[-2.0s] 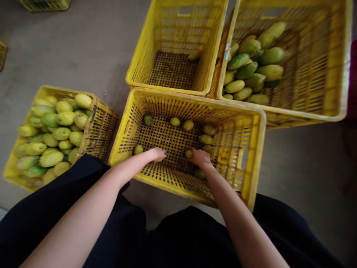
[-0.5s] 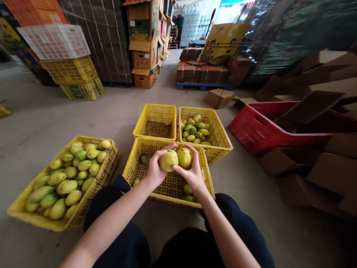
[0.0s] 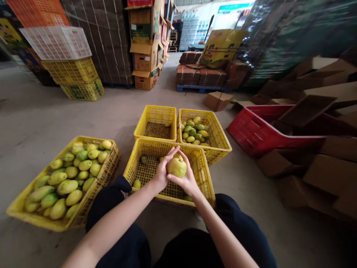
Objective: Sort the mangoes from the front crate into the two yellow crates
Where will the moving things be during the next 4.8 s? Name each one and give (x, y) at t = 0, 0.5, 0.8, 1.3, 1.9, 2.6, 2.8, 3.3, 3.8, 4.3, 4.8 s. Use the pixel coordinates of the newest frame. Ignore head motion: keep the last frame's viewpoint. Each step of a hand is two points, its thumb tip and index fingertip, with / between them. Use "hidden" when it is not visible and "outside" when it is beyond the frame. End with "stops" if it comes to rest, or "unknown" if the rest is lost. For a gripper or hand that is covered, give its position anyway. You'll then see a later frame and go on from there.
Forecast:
large pale yellow mango: (176, 167) (186, 168) (185, 161) (182, 165) (185, 161) (185, 160) (188, 164) (189, 166) (188, 165) (182, 159) (183, 159)
small bright yellow mango: (174, 155) (164, 154) (160, 154) (158, 160) (158, 155) (159, 154) (157, 158) (157, 159) (157, 154) stops
left hand: (172, 156)/(180, 148) (161, 144)/(167, 146) (158, 144)/(162, 144) (160, 145)/(161, 151) (152, 149)/(160, 146) (154, 148)/(159, 143) (154, 146)/(158, 144) (155, 147)/(158, 145) (153, 148)/(158, 144) (152, 149)/(160, 147) (154, 150)/(159, 148)
right hand: (167, 176)/(176, 151) (178, 173)/(179, 160) (179, 163)/(186, 154) (185, 163)/(176, 154) (188, 156)/(179, 152) (190, 153)/(182, 152) (194, 151)/(183, 153) (194, 152)/(183, 154) (193, 152)/(183, 153) (188, 156)/(182, 152) (187, 154)/(182, 153)

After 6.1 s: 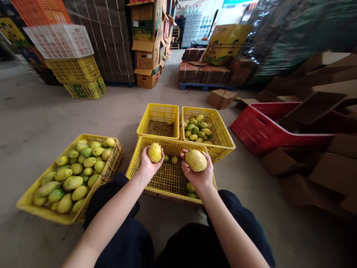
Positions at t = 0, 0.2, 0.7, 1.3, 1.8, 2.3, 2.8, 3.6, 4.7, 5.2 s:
large pale yellow mango: (196, 160) (192, 160) (181, 159) (174, 161) (177, 156) (185, 156) (204, 156) (174, 197) hidden hidden
small bright yellow mango: (155, 153) (151, 152) (142, 155) (149, 156) (154, 151) (154, 154) (168, 138) (154, 129) hidden hidden
left hand: (150, 147)/(156, 142) (148, 144)/(152, 139) (138, 151)/(144, 147) (156, 166)/(148, 151) (148, 149)/(153, 144) (154, 149)/(159, 147) (167, 142)/(165, 142) (162, 165)/(162, 161) (159, 186)/(157, 184) unknown
right hand: (199, 151)/(186, 149) (196, 152)/(186, 148) (187, 155)/(184, 149) (166, 166)/(172, 152) (175, 160)/(182, 149) (188, 148)/(181, 147) (206, 150)/(199, 148) (166, 189)/(169, 191) (213, 162)/(215, 158) (231, 158)/(231, 154)

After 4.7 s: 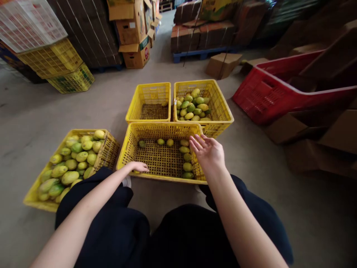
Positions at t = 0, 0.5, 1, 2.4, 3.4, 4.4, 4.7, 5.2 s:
smooth yellow-green mango: (187, 167) (187, 167) (188, 166) (204, 144) (200, 144) (162, 133) (160, 134) (163, 132)
pale yellow mango: (187, 157) (187, 157) (187, 157) (187, 157) (174, 146) (138, 135) (137, 135) (142, 136)
right hand: (201, 140)/(203, 136) (221, 134)/(220, 128) (236, 136)/(237, 131) (209, 133)/(206, 134) (207, 134)/(204, 135) (161, 136)/(168, 122) (161, 136)/(166, 124) (168, 129)/(169, 129)

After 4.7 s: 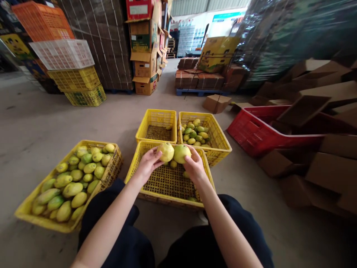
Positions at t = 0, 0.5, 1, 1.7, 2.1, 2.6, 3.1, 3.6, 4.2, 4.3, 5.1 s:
smooth yellow-green mango: (181, 154) (181, 153) (179, 153) (180, 159) (184, 160) (186, 158) (187, 160) (188, 161) (197, 159) stops
pale yellow mango: (166, 152) (165, 154) (163, 152) (163, 153) (160, 152) (168, 156) (155, 156) (165, 152) (174, 154) stops
left hand: (163, 151)/(162, 149) (160, 150)/(159, 151) (162, 152)/(162, 150) (156, 150)/(162, 147) (157, 145)/(164, 150) (162, 147)/(168, 149) (151, 143)/(160, 146) (156, 140)/(164, 140) (171, 144)/(173, 137) (170, 144)/(172, 135) (169, 145)/(171, 143)
right hand: (184, 156)/(185, 146) (187, 150)/(185, 151) (185, 147)/(179, 148) (185, 148)/(178, 154) (190, 149)/(183, 155) (190, 150)/(186, 150) (192, 150)/(182, 152) (193, 154)/(192, 151) (204, 153)/(203, 147) (203, 152)/(203, 147) (205, 148)/(202, 147)

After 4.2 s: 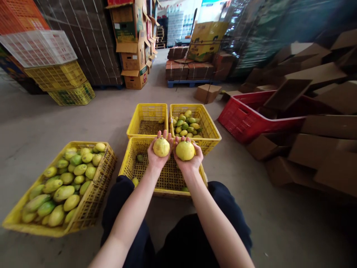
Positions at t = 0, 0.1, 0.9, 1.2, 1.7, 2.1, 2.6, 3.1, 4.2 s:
smooth yellow-green mango: (185, 150) (185, 150) (185, 149) (173, 150) (155, 151) (140, 152) (142, 156) (145, 158) (138, 150)
pale yellow mango: (161, 147) (162, 147) (163, 148) (158, 154) (148, 166) (178, 148) (156, 156) (157, 157) (163, 154)
left hand: (158, 138)/(161, 130) (158, 138)/(160, 129) (158, 139)/(159, 137) (154, 143)/(161, 134) (153, 152)/(162, 148) (134, 143)/(139, 139) (138, 147)/(142, 145) (141, 151)/(146, 148) (133, 142)/(145, 140)
right hand: (191, 144)/(190, 138) (190, 143)/(190, 138) (191, 139)/(189, 138) (169, 145)/(166, 144) (145, 173)/(146, 155) (170, 151)/(181, 140) (151, 163)/(158, 149) (151, 164)/(158, 150) (164, 151)/(164, 147)

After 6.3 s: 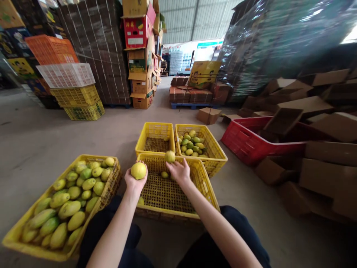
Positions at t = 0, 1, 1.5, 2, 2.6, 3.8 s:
smooth yellow-green mango: (138, 171) (153, 188) (183, 152) (206, 153) stops
pale yellow mango: (170, 157) (168, 148) stops
dark green mango: (148, 176) (148, 176) (148, 176) (148, 176) (144, 175) (207, 195)
left hand: (133, 167)/(135, 159) (154, 182)/(156, 181) (182, 147)/(186, 150) unknown
right hand: (180, 160)/(175, 159) (180, 174)/(183, 174) (197, 178)/(197, 177) (194, 179)/(194, 178) (195, 186)/(194, 189) (202, 183)/(201, 183)

